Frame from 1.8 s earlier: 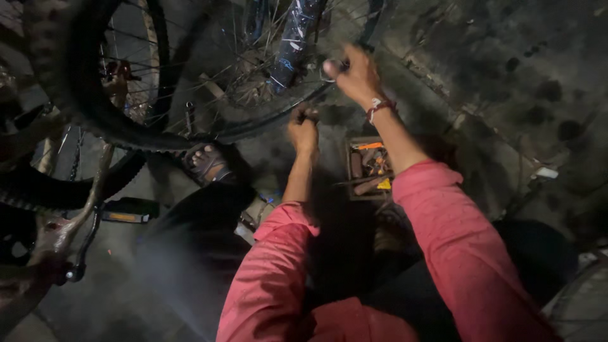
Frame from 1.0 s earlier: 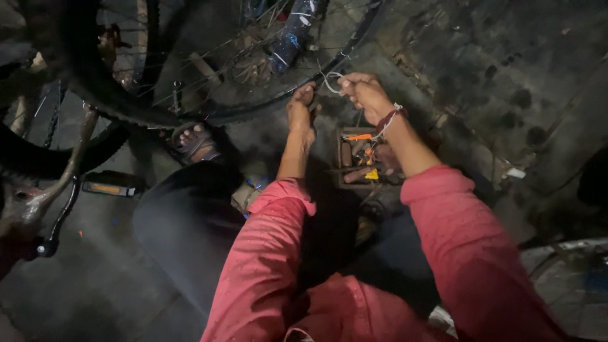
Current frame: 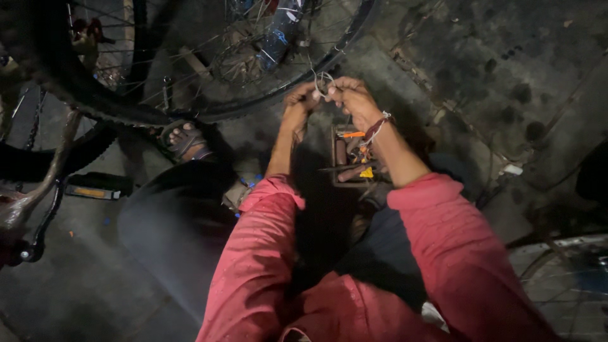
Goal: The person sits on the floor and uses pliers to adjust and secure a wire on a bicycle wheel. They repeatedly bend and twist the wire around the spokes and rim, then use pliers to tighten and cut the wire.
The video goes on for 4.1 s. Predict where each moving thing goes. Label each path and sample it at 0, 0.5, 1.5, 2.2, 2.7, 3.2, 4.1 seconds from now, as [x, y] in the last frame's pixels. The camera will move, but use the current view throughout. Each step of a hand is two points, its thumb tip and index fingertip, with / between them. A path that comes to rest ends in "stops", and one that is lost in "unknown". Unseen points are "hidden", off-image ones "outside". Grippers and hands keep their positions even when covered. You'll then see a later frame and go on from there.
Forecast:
coiled silver wire cable: [324, 85] [327, 77] [327, 84] [324, 76] [326, 60] [320, 73] [316, 88]
left hand: [320, 93]/[323, 83] [315, 82]/[306, 73] [324, 81]/[320, 76] [299, 68]/[303, 54] [305, 80]/[304, 79] [309, 85]/[312, 77] [307, 93]/[309, 82]
right hand: [329, 90]/[328, 90] [332, 90]/[335, 88] [338, 90]/[338, 86] [326, 84]/[330, 80] [349, 72]/[351, 57] [352, 67]/[350, 58] [332, 86]/[330, 81]

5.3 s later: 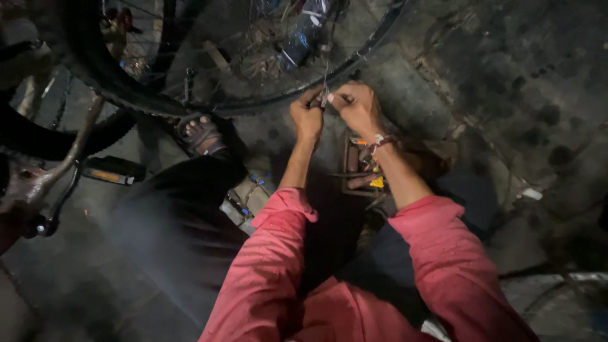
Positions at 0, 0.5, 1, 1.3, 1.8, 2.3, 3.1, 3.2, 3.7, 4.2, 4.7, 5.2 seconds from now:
coiled silver wire cable: [325, 94] [311, 97] [303, 85] [311, 82] [315, 93] [305, 102] [324, 99] [325, 99] [329, 99] [333, 95] [334, 95] [328, 96]
left hand: [317, 102]/[323, 88] [303, 96]/[306, 87] [292, 92]/[294, 78] [303, 84]/[295, 77] [310, 93]/[307, 96] [287, 101]/[292, 99] [310, 94]/[314, 100] [308, 97]/[312, 101] [323, 102]/[329, 106] [330, 92]/[334, 95] [329, 101]/[329, 94] [324, 100]/[327, 95]
right hand: [332, 98]/[336, 97] [317, 96]/[315, 92] [308, 91]/[306, 83] [315, 91]/[309, 82] [319, 91]/[317, 85] [355, 61]/[353, 57] [329, 98]/[327, 101] [329, 95]/[325, 95] [332, 92]/[328, 95] [334, 96]/[330, 94] [342, 92]/[340, 92] [331, 97]/[331, 96]

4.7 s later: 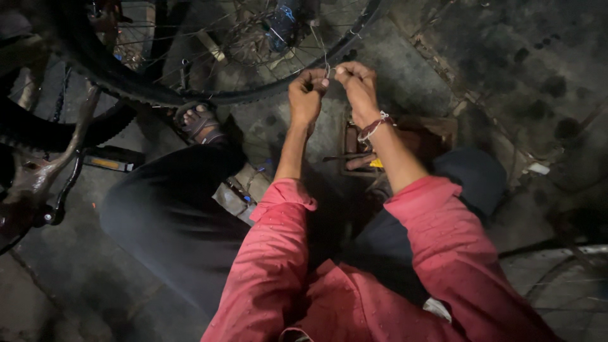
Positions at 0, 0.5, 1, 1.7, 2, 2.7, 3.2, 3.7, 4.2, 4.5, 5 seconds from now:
coiled silver wire cable: [329, 73] [322, 74] [322, 78] [320, 85] [319, 83] [329, 76] [330, 76] [334, 79] [336, 79] [334, 80] [338, 78]
left hand: [325, 81]/[325, 74] [320, 79]/[322, 74] [306, 85]/[308, 83] [307, 92]/[311, 93] [300, 99]/[304, 97] [321, 85]/[322, 74] [319, 76]/[321, 66] [320, 79]/[322, 79] [324, 78]/[329, 76] stops
right hand: [338, 71]/[336, 70] [327, 76]/[326, 75] [326, 81]/[335, 57] [328, 84]/[327, 90] [326, 83]/[327, 87] [330, 84]/[329, 86] [330, 85]/[329, 89] [332, 89]/[335, 89] [338, 88]/[337, 80] [337, 89]/[335, 76] [343, 87]/[338, 75]

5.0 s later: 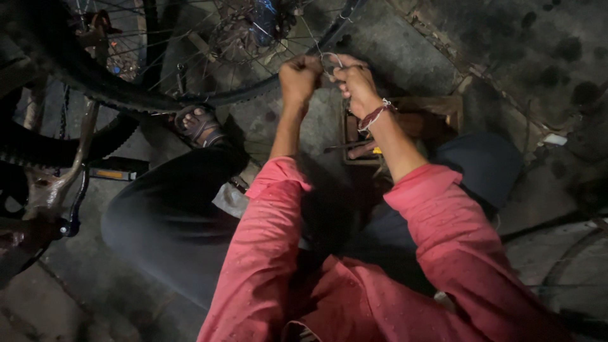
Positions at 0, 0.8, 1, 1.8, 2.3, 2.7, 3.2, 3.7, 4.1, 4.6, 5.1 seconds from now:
coiled silver wire cable: [331, 65] [330, 67] [326, 70] [326, 66] [322, 64] [318, 60] [313, 60] [327, 61] [329, 58] stops
left hand: [316, 64]/[320, 65] [319, 68]/[324, 60] [315, 72]/[318, 68] [314, 65]/[322, 61] [311, 67]/[311, 64] [312, 65]/[308, 64] [306, 64]/[296, 50] [311, 59]/[313, 52] [323, 59]/[319, 47] [321, 63]/[317, 51] [326, 57]/[326, 56]
right hand: [336, 73]/[330, 61] [338, 71]/[331, 60] [337, 70]/[331, 62] [331, 76]/[329, 72] [328, 69]/[326, 63] [328, 64]/[326, 59] [324, 64]/[321, 60] [338, 59]/[331, 57] [328, 70]/[331, 68] [340, 57]/[338, 66] [336, 64]/[335, 62]

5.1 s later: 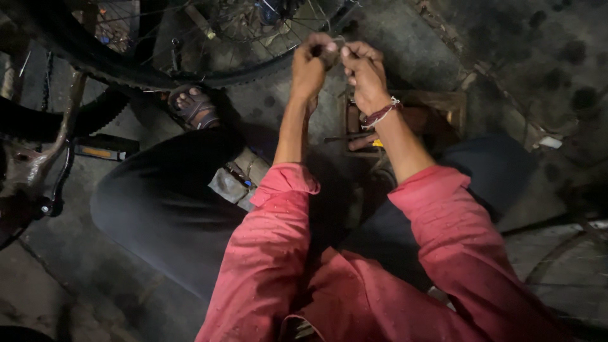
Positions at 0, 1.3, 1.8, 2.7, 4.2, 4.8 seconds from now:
coiled silver wire cable: [337, 48] [316, 26] [306, 31] [312, 41] hidden [293, 76]
left hand: [330, 46]/[330, 44] [321, 80]/[315, 43] [296, 54]/[298, 48] [304, 43]/[304, 36] [156, 267]/[157, 257] [262, 237]/[261, 230]
right hand: [341, 53]/[340, 51] [315, 24]/[318, 15] [313, 19]/[314, 15] [307, 20]/[307, 23] [246, 190]/[241, 190] [254, 202]/[249, 207]

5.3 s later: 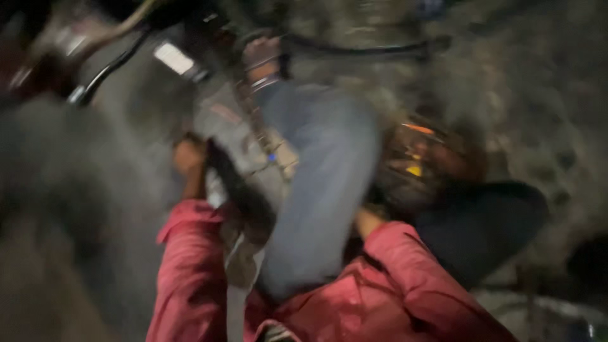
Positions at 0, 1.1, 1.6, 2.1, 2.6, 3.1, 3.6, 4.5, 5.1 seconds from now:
coiled silver wire cable: hidden [543, 40] [560, 46] [563, 44] [562, 44] [557, 29] [554, 32] [545, 54] [556, 37]
pink-handled pliers: [233, 116] [535, 161] outside stops
left hand: [210, 140]/[195, 146] [389, 103]/[386, 96] [453, 61]/[455, 47] [553, 20]/[572, 8] [527, 30]/[566, 19] [532, 34]/[572, 18] [545, 50]/[571, 22] [529, 30]/[545, 21] [564, 46]/[577, 24]
right hand: [338, 142]/[337, 135] [561, 34]/[557, 30] [571, 44]/[566, 44] [588, 45]/[582, 46] [574, 35]/[571, 36] [578, 9]/[575, 10] [577, 6]/[571, 10] [576, 39]/[554, 46] [559, 26]/[549, 30]

